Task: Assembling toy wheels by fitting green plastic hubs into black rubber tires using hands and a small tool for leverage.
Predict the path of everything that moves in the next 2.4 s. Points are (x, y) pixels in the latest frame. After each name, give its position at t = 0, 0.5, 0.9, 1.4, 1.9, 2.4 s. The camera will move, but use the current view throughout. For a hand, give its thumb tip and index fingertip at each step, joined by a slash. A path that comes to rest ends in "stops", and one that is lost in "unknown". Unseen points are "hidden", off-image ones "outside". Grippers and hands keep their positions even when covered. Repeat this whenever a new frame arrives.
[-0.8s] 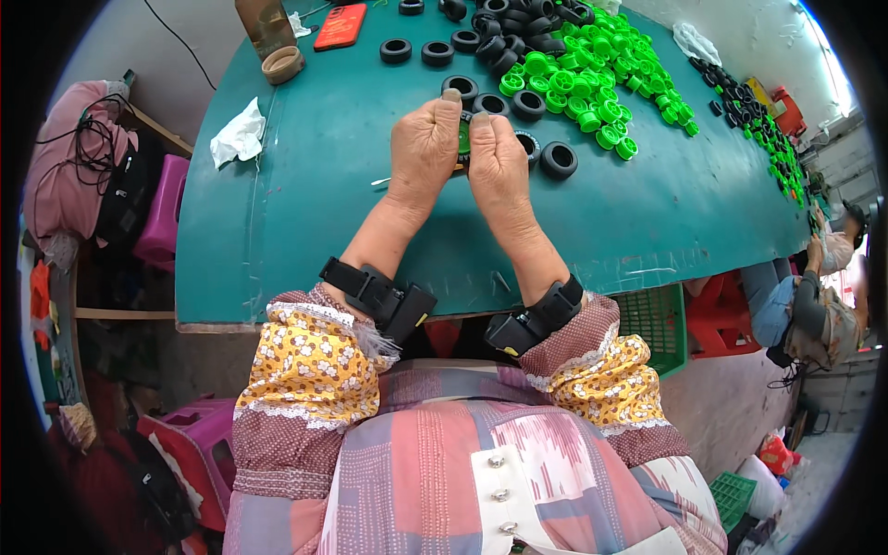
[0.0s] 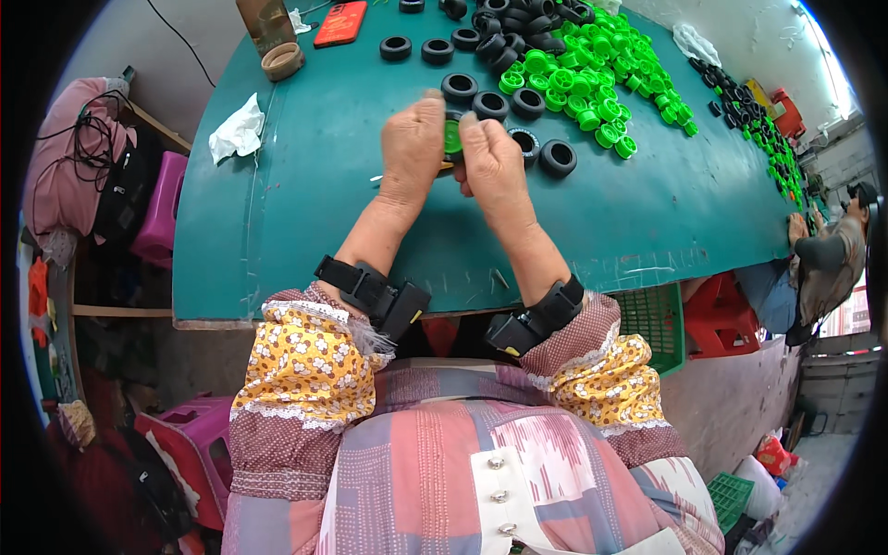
black toy tire with green hub: (452, 137) (476, 120) (471, 136) (483, 157) (487, 150) (474, 163)
left hand: (433, 91)/(443, 122) (446, 93)/(462, 120) (447, 114)/(458, 132) (468, 140)/(480, 154) (491, 173)/(485, 136) (486, 175)/(474, 129)
right hand: (470, 116)/(461, 144) (505, 109)/(472, 130) (453, 160)/(478, 109) (462, 185)/(492, 131) (474, 178)/(499, 123) (474, 183)/(489, 144)

